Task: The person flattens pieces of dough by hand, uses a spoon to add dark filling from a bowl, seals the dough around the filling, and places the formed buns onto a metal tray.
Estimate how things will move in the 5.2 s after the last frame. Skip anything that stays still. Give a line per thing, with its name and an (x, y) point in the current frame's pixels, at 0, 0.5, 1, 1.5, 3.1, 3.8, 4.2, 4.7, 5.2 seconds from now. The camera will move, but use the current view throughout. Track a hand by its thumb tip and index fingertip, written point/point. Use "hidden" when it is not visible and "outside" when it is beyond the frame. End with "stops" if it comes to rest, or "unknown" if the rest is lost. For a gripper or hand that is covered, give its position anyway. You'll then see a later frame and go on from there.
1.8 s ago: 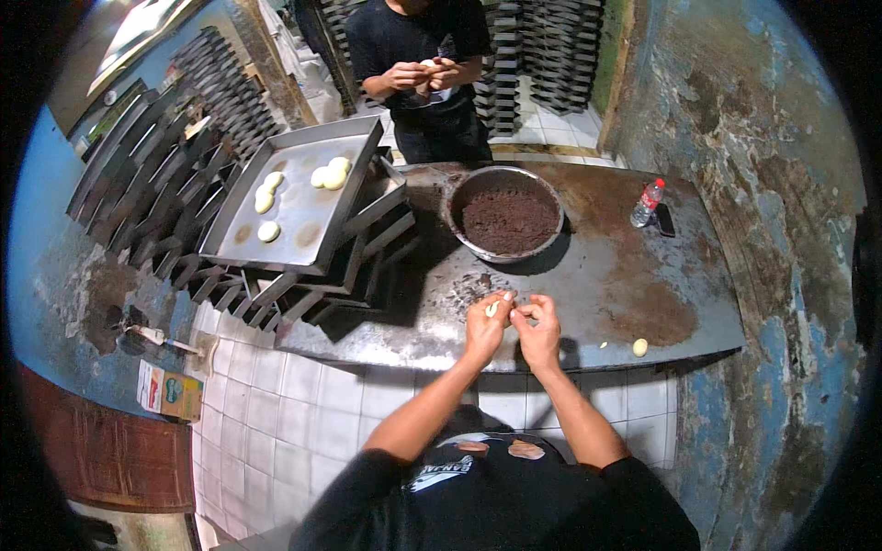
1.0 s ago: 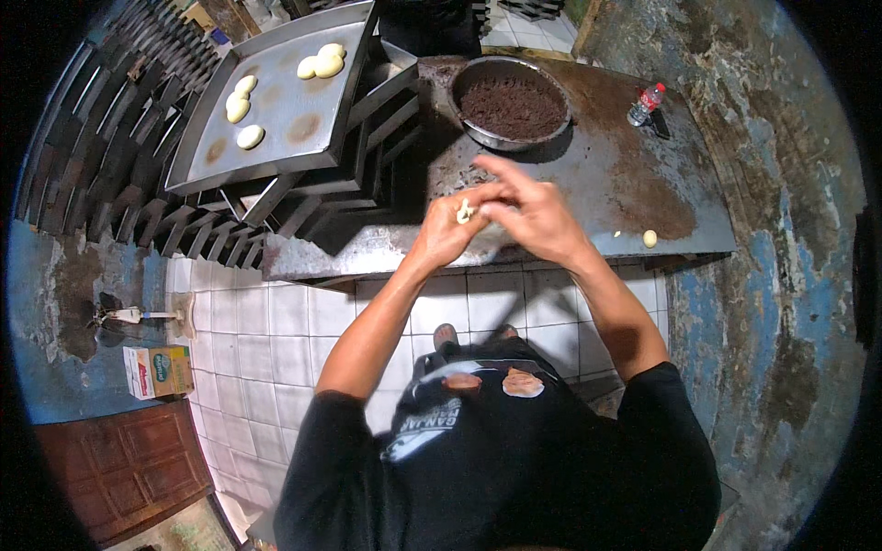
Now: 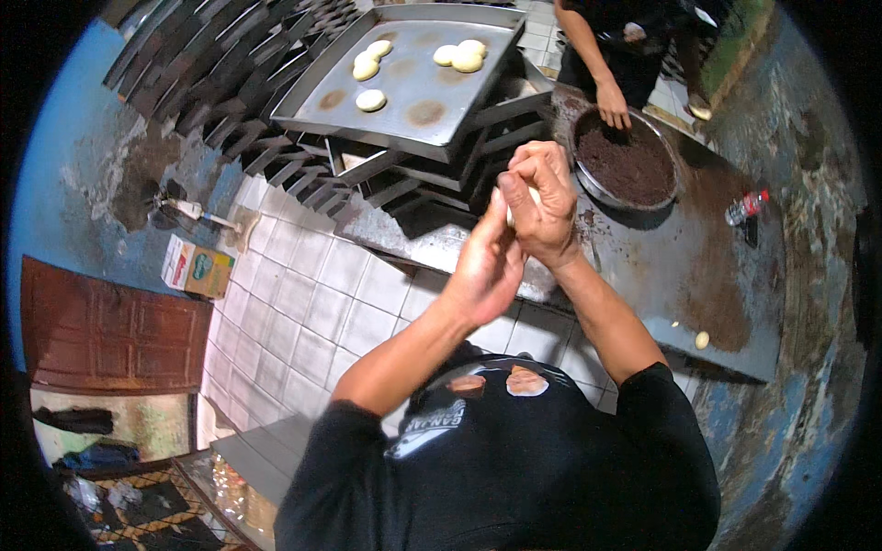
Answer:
pale dough bun: (525, 204) (334, 96) stops
pale dough bun: (365, 70) (365, 70) (365, 70) (374, 68) (562, 182) (584, 168) (577, 214) (608, 259) (609, 277)
metal spoon: hidden hidden hidden hidden hidden (604, 179) (606, 235) hidden hidden
left hand: (492, 198)/(521, 187) (269, 158)/(273, 134) (276, 182)/(274, 162) (281, 145)/(287, 130) (575, 199)/(574, 179) (594, 181)/(585, 165) (583, 230)/(584, 209) (623, 275)/(622, 264) (621, 286)/(627, 273)
right hand: (500, 179)/(511, 180) (336, 75)/(340, 85) (333, 107)/(342, 95) (379, 64)/(389, 67) (616, 231)/(620, 235) (620, 190)/(617, 186) (612, 242)/(622, 226) (624, 275)/(632, 244) (622, 279)/(636, 238)

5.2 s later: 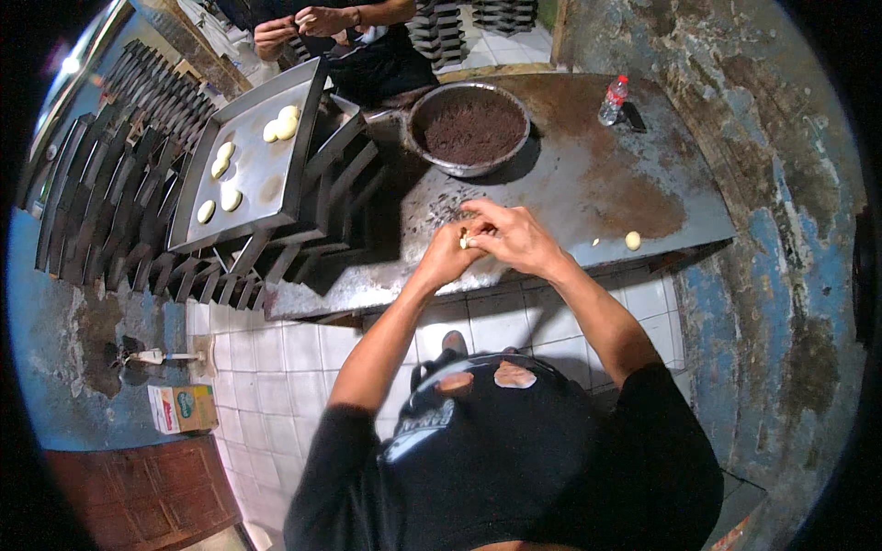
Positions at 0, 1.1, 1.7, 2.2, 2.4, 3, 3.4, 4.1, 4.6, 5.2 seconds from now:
pale dough bun: (466, 241) (252, 168) (260, 190) stops
pale dough bun: (285, 128) (285, 128) (284, 130) (258, 187) (316, 228) (385, 232) (417, 235) (418, 191) (429, 163) (427, 198)
metal spoon: hidden hidden hidden hidden hidden (475, 217) (471, 213) (470, 149) (434, 141) (474, 202)
left hand: (487, 242)/(490, 228) (209, 246)/(199, 224) (196, 258)/(187, 237) (225, 231)/(225, 211) (297, 212)/(324, 218) (453, 299)/(457, 291) (434, 242)/(427, 226) (430, 192)/(421, 180) (439, 163)/(424, 153) (439, 204)/(430, 188)
right hand: (479, 236)/(472, 193) (255, 176)/(264, 156) (268, 127)/(290, 136) (260, 193)/(265, 177) (321, 238)/(318, 218) (444, 286)/(443, 276) (485, 237)/(485, 234) (484, 160)/(491, 160) (452, 158)/(453, 159) (483, 216)/(491, 211)

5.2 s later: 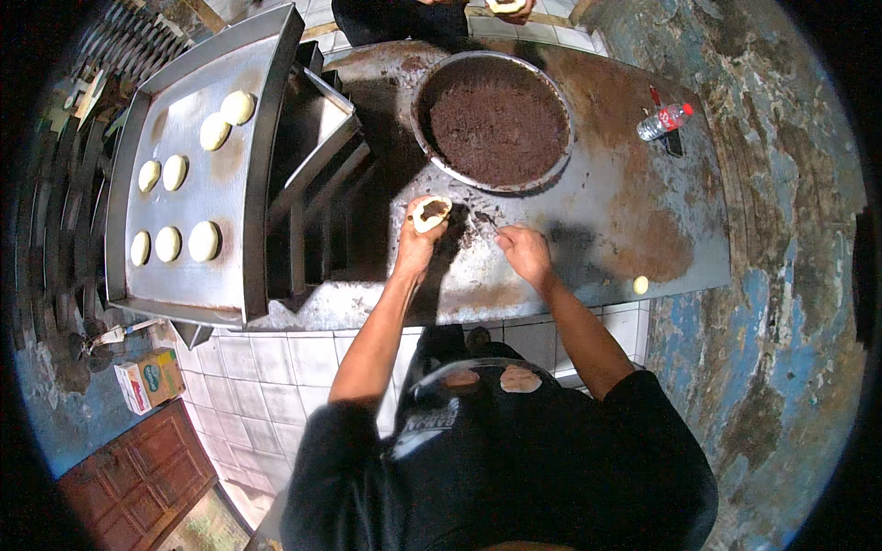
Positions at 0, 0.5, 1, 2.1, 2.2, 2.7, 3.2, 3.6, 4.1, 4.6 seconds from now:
pale dough bun: (431, 214) (504, 265) (494, 357) (128, 165) (175, 86) (189, 103) stops
pale dough bun: (149, 175) (149, 175) (149, 175) (149, 175) (149, 175) (149, 175) (155, 170) (288, 359) (470, 315) (427, 230)
metal spoon: (488, 223) hidden hidden hidden hidden hidden hidden (512, 259) (512, 259) (489, 230)
left hand: (448, 227)/(437, 202) (530, 275)/(522, 254) (519, 352)/(519, 316) (126, 340)/(104, 300) (132, 342)/(116, 313) (146, 337)/(127, 316) (129, 333)/(126, 319) (251, 333)/(287, 328) (468, 329)/(463, 307) (457, 245)/(426, 199)
right hand: (496, 239)/(504, 231) (532, 283)/(537, 254) (521, 371)/(519, 343) (125, 167)/(143, 142) (173, 96)/(191, 59) (183, 67)/(209, 50) (146, 177)/(152, 162) (286, 378)/(277, 355) (473, 334)/(474, 319) (499, 262)/(500, 255)

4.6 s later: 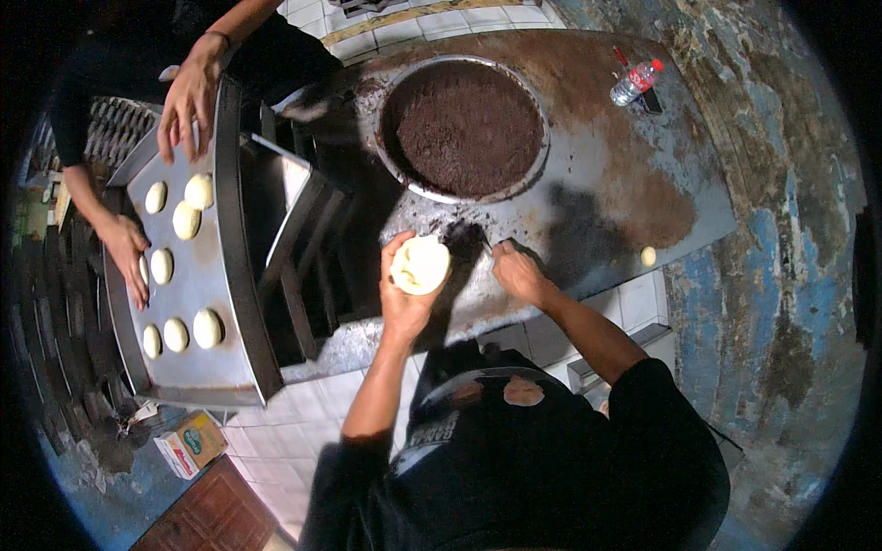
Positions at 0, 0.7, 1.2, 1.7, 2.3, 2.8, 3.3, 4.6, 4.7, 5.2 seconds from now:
pale dough bun: (419, 264) (401, 203) (425, 216) (507, 293) (518, 392) (403, 484) (120, 284) (128, 213) stops
pale dough bun: (200, 191) (200, 191) (200, 191) (200, 191) (200, 191) (200, 191) hidden (200, 342) (259, 383) (507, 328)
metal spoon: (484, 238) (445, 178) (480, 230) hidden hidden hidden hidden hidden hidden hidden
left hand: (452, 272)/(410, 233) (418, 202)/(399, 187) (437, 230)/(424, 203) (538, 293)/(520, 272) (543, 378)/(534, 355) (363, 467)/(375, 391) (172, 442)/(144, 407) (171, 418)/(163, 382) (208, 420)/(228, 397) (480, 344)/(495, 305)
right hand: (500, 268)/(501, 261) (477, 182)/(474, 189) (495, 241)/(493, 226) (531, 296)/(543, 253) (582, 387)/(595, 319) (413, 480)/(407, 460) (122, 270)/(127, 249) (188, 395)/(158, 366) (243, 446)/(210, 432) (541, 355)/(540, 319)

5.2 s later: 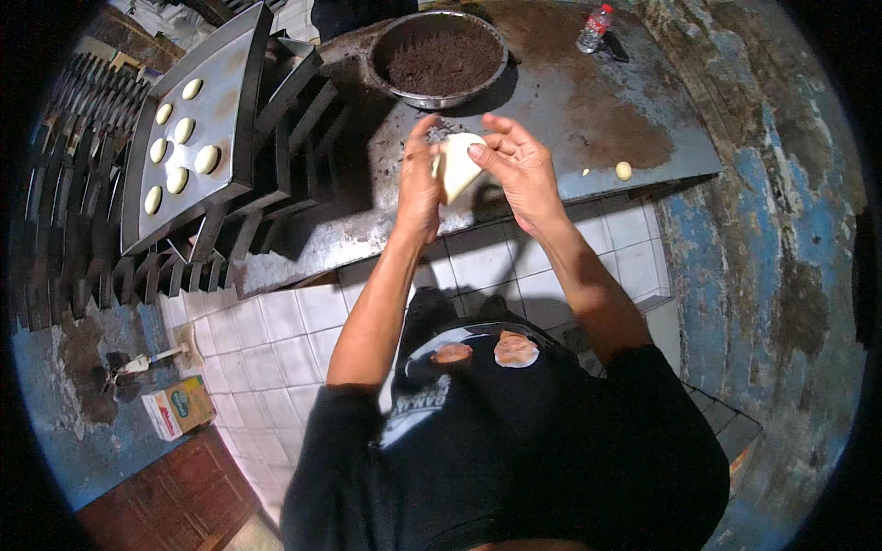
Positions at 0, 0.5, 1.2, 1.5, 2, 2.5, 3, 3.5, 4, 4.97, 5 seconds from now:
pale dough bun: (458, 164) (415, 168) (377, 135) (386, 109) (400, 98) (427, 125) (460, 137) (453, 168) (392, 185) (394, 181) (383, 184)
metal spoon: hidden (457, 149) (435, 120) (428, 88) (428, 99) (463, 140) stops
left hand: (418, 134)/(439, 126) (436, 169)/(410, 139) (387, 121)/(374, 112) (393, 95)/(373, 88) (406, 89)/(385, 81) (444, 125)/(421, 103) (479, 116)/(471, 112) (497, 165)/(488, 144) (419, 165)/(416, 135) (356, 185)/(388, 158) (356, 187)/(388, 162)
right hand: (476, 147)/(475, 126) (462, 153)/(466, 143) (441, 99)/(447, 104) (434, 77)/(433, 73) (429, 91)/(428, 86) (451, 113)/(456, 96) (485, 133)/(492, 104) (494, 156)/(494, 99) (442, 141)/(442, 86) (347, 193)/(357, 182) (346, 188)/(356, 175)

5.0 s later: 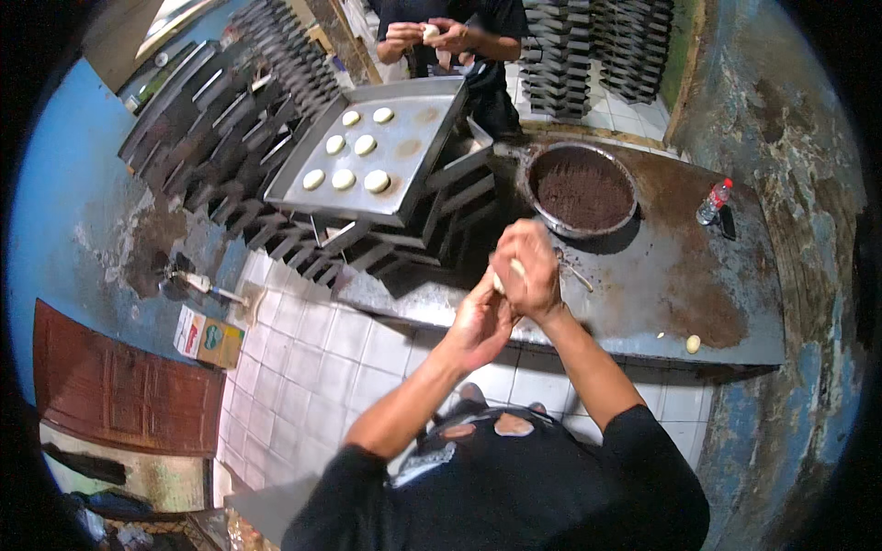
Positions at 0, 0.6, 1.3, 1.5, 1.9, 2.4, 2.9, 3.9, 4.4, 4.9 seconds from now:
pale dough bun: (507, 275) (392, 218) (427, 141) (418, 141) (395, 142) (395, 142) (390, 141) hidden hidden hidden
square metal baking tray: (368, 150) (368, 150) (368, 150) (368, 150) (368, 150) (368, 150) (368, 154) (151, 99) (158, 85) hidden
left hand: (490, 268)/(518, 262) (369, 213)/(366, 193) (272, 236)/(269, 220) (279, 234)/(274, 215) (277, 249)/(272, 232) (253, 217)/(250, 205) (274, 192)/(290, 186) (81, 159)/(90, 150) (113, 133)/(128, 129) unknown
right hand: (485, 264)/(496, 260) (377, 197)/(371, 202) (407, 125)/(430, 116) (411, 145)/(432, 123) (417, 167)/(430, 164) (433, 202)/(451, 204) (416, 214)/(450, 189) (146, 80)/(142, 61) (140, 72)/(147, 76) (353, 114)/(359, 127)

